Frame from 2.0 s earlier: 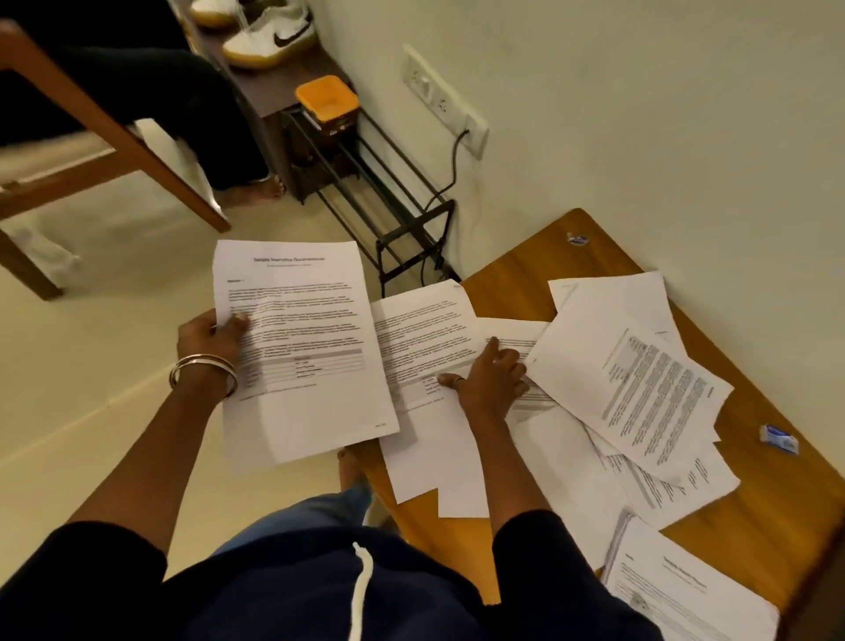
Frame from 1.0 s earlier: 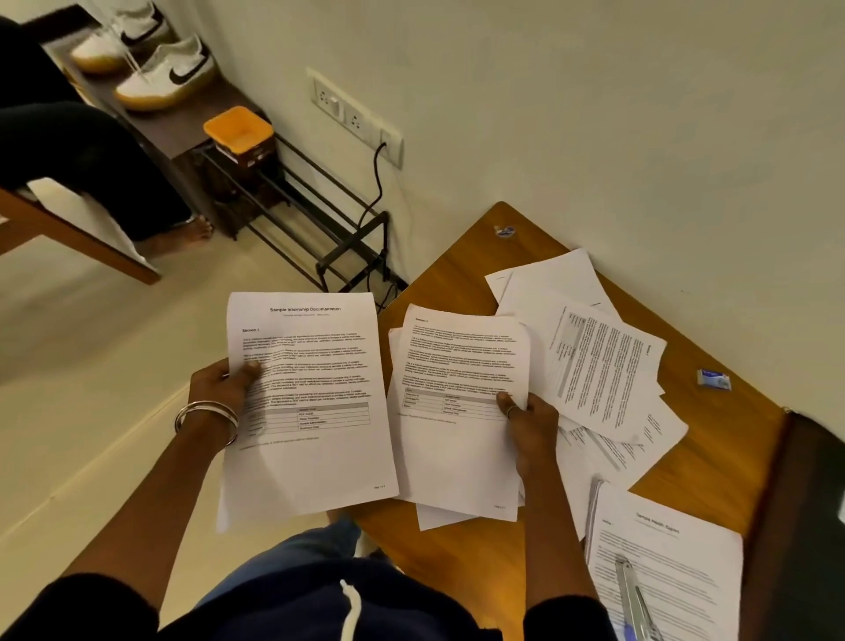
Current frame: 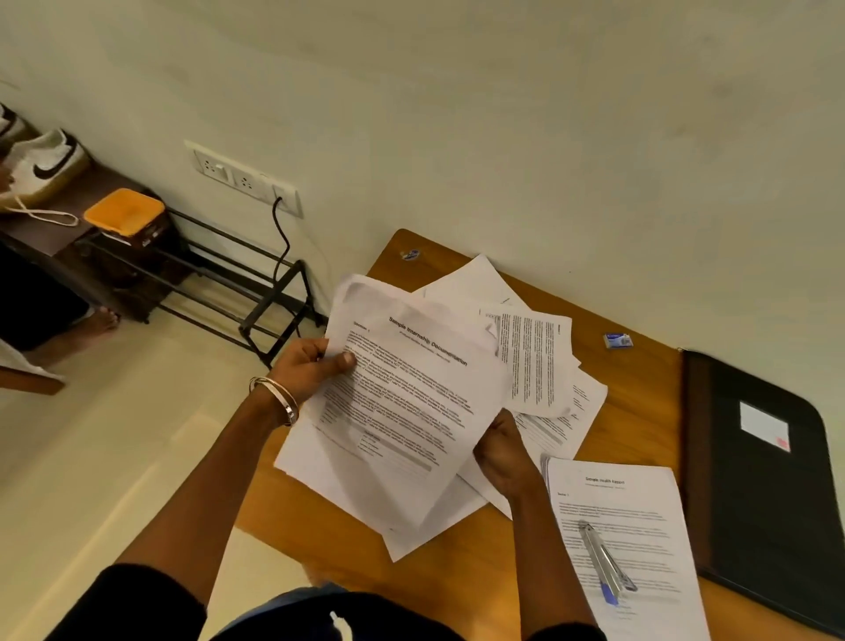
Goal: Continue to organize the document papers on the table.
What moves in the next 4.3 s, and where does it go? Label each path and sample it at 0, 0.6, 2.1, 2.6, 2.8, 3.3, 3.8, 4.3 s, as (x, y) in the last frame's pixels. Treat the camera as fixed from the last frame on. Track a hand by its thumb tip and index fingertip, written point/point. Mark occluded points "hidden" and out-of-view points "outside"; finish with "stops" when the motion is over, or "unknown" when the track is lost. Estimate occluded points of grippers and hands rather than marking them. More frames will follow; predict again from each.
stack of papers with title page: (393, 403) (395, 404) (413, 427) (428, 409) (420, 366) (436, 368) (501, 395) (491, 414)
printed paper sheet: (442, 317) (381, 291) (395, 329) hidden hidden hidden hidden hidden
printed paper sheet: (429, 518) (429, 518) (429, 518) (429, 518) (429, 518) (429, 518) (391, 455) (358, 458)
left hand: (354, 359)/(361, 353) (352, 349)/(349, 336) (366, 389)/(369, 360) (372, 374)/(355, 347) (355, 356)/(343, 333) (358, 386)/(353, 371) (363, 471)/(342, 399) (308, 459)/(323, 387)
right hand: (453, 415)/(446, 396) (505, 356)/(497, 342) (522, 368)/(522, 356) (488, 407)/(495, 383) (486, 381)/(495, 362) (503, 390)/(506, 376) (535, 432)/(539, 420) (527, 454)/(533, 445)

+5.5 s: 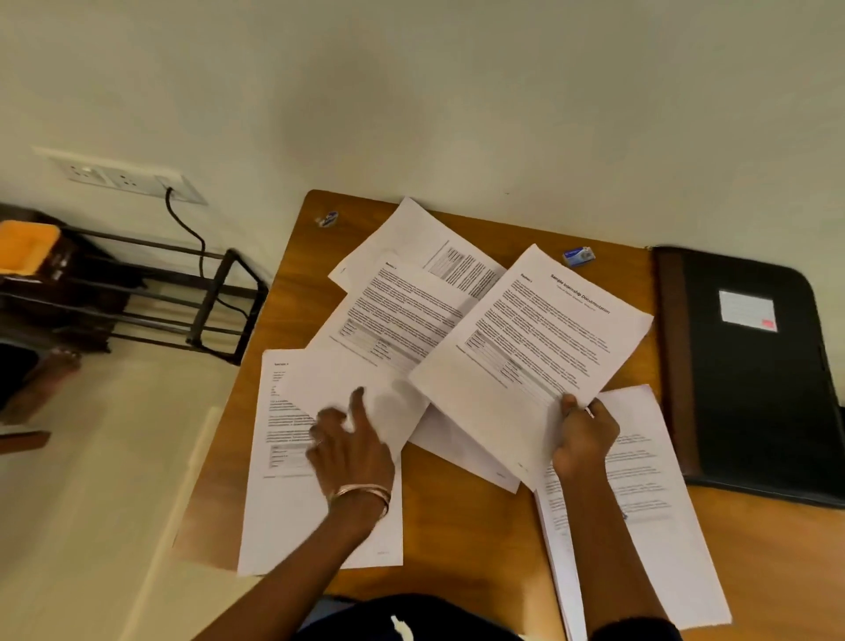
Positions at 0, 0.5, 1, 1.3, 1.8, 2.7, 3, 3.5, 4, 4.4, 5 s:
stack of papers with title page: (531, 359) (548, 373) (527, 370) (521, 371) (419, 397) (385, 410) (375, 415) (361, 424) (366, 426) (368, 433) (377, 432)
printed paper sheet: (376, 350) (370, 388) (351, 399) (337, 422) (286, 413) (276, 312) (328, 308) (294, 309) (311, 315) (319, 324) (302, 317)
left hand: (381, 448)/(364, 391) (412, 444)/(401, 380) (403, 455)/(394, 391) (358, 396)/(332, 371) (320, 410)/(269, 405) (306, 371)/(315, 365) (316, 367)/(311, 358) (306, 367)/(293, 352) (314, 370)/(303, 356) (321, 376)/(311, 362) (313, 376)/(297, 360)
right hand: (565, 395)/(570, 387) (580, 413)/(584, 406) (555, 408)/(563, 401) (551, 407)/(558, 399) (472, 398)/(474, 378) (444, 399)/(442, 378) (437, 387)/(439, 375) (468, 296)/(463, 292) (474, 305)/(471, 298) (480, 310)/(481, 308) (466, 327)/(459, 320)

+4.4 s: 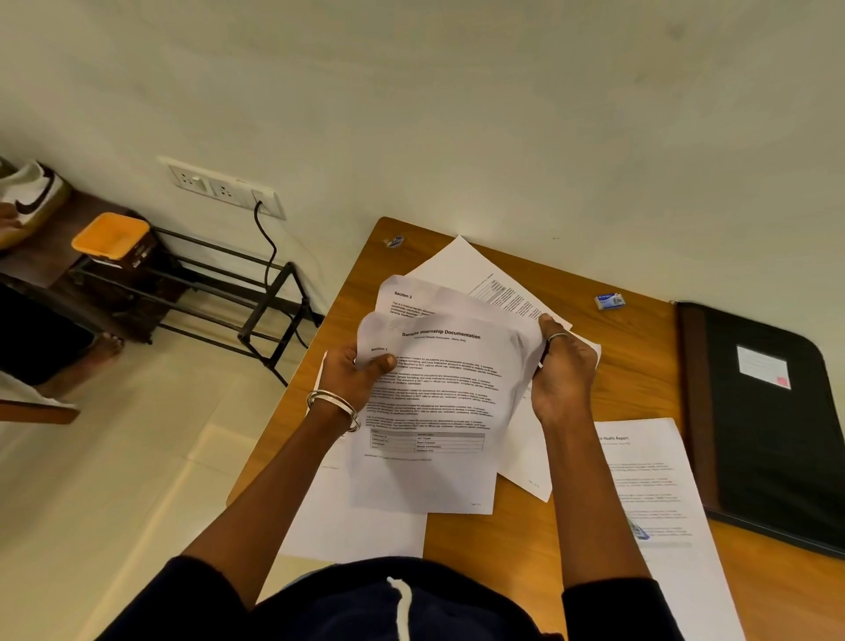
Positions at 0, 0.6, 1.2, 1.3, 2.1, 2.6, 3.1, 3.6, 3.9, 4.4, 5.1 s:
stack of papers with title page: (430, 410) (440, 409) (529, 383) (540, 391) (424, 400) (371, 414) (395, 428) (420, 447) (429, 441) (421, 392) (379, 310)
printed paper sheet: (341, 509) (341, 509) (368, 451) (371, 452) (341, 399) (377, 314) (397, 312) (428, 331) (431, 331) (388, 280) hidden
left hand: (397, 355)/(386, 346) (390, 354)/(380, 339) (328, 399)/(314, 390) (337, 411)/(312, 398) (314, 366)/(323, 337) (342, 368)/(341, 353) (363, 371)/(365, 351) (392, 381)/(396, 365) (394, 380)/(398, 362) (386, 351)/(357, 311) (317, 319)/(299, 298)
right hand: (540, 316)/(542, 314) (531, 324)/(516, 326) (548, 411)/(559, 398) (544, 418)/(550, 405) (459, 399)/(471, 382) (462, 370)/(457, 365) (505, 343)/(510, 331) (522, 351)/(520, 342) (536, 346)/(530, 327) (535, 334)/(513, 327) (432, 345)/(446, 311)

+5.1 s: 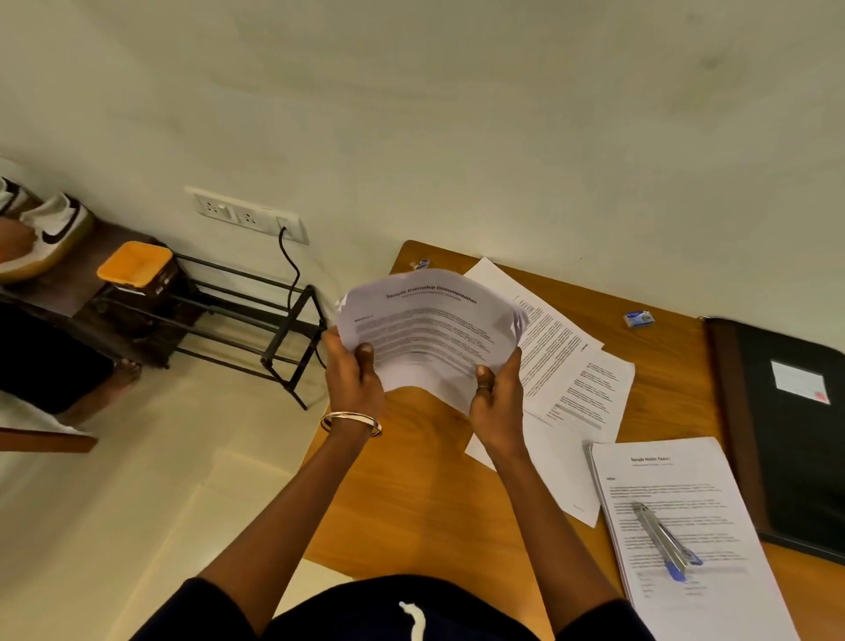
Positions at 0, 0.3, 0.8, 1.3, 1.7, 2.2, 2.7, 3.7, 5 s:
stack of papers with title page: (425, 337) (424, 340) (431, 346) (487, 437) (659, 423) (713, 429) (644, 402) (618, 418) (497, 455)
printed paper sheet: (535, 330) (535, 330) (535, 330) (535, 330) (535, 330) (528, 337) (476, 444) (461, 463) (418, 470)
left hand: (363, 347)/(345, 327) (356, 366)/(350, 346) (349, 374)/(353, 355) (419, 431)/(426, 436) (487, 435)/(500, 398) (517, 421)/(526, 388) (520, 479)/(516, 425) (446, 419)/(411, 384) (424, 403)/(431, 397)
right hand: (477, 370)/(495, 338) (474, 386)/(491, 354) (489, 391)/(492, 368) (549, 450)/(553, 430) (679, 478)/(694, 469) (710, 477)/(720, 470) (654, 453)/(661, 440) (627, 464)/(635, 454) (544, 473)/(547, 452)

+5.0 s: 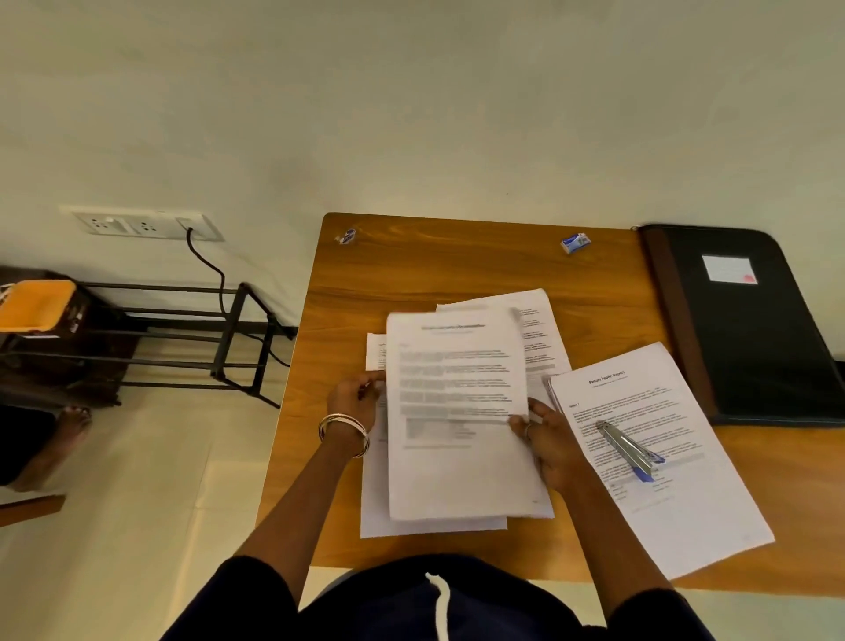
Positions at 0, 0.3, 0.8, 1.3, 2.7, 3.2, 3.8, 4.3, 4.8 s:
stack of papers with title page: (462, 412) (441, 444) (435, 430) (431, 425) (375, 307) (553, 327) (588, 348) (454, 420) (403, 429)
printed paper sheet: (376, 456) (377, 526) (428, 331) (409, 325) hidden hidden hidden hidden hidden
printed paper sheet: (528, 344) (528, 344) (528, 344) (528, 344) (528, 344) (497, 435) (498, 374) (422, 317) (403, 313)
left hand: (377, 382)/(383, 373) (404, 396)/(399, 394) (396, 386)/(393, 369) (386, 386)/(381, 368) (315, 345)/(289, 324) (444, 343)/(446, 351) (456, 371)/(441, 373) (375, 394)/(393, 405) (363, 399)/(355, 378)
right hand: (509, 418)/(509, 396) (490, 437)/(485, 408) (515, 342)/(519, 325) (508, 328)/(510, 312) (437, 345)/(443, 317) (609, 357)/(615, 344) (642, 359)/(638, 347) (498, 401)/(491, 390) (470, 319)/(486, 316)

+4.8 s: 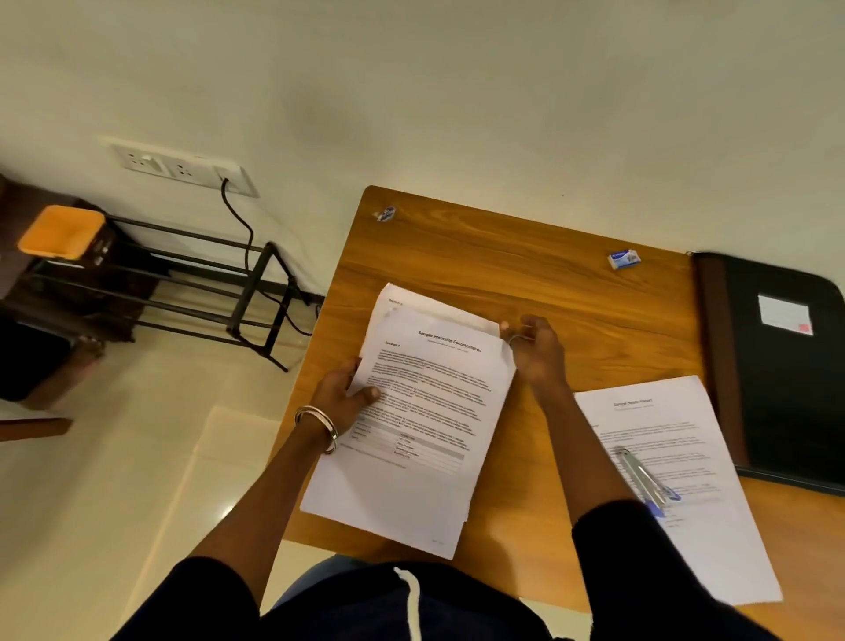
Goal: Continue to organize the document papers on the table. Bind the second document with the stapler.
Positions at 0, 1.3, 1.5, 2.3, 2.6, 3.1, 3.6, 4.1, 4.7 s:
stack of papers with title page: (416, 426) (423, 319) (455, 275) (478, 313) (479, 319) (485, 324) (491, 358) (559, 476) (563, 457)
printed paper sheet: (436, 307) (452, 205) (469, 177) hidden hidden hidden hidden hidden hidden
left hand: (380, 389)/(375, 365) (366, 307)/(353, 272) (385, 286)/(353, 254) (397, 318)/(385, 294) (382, 320)/(383, 295) (399, 324)/(400, 303) (413, 315)/(415, 308) (524, 377)/(515, 368) (567, 362)/(556, 355)
right hand: (504, 324)/(519, 322) (488, 313)/(494, 295) (525, 298)/(536, 273) (548, 331)/(566, 294) (548, 342)/(568, 301) (574, 343)/(570, 327) (585, 353)/(580, 343) (655, 466)/(657, 448) (634, 472)/(642, 455)

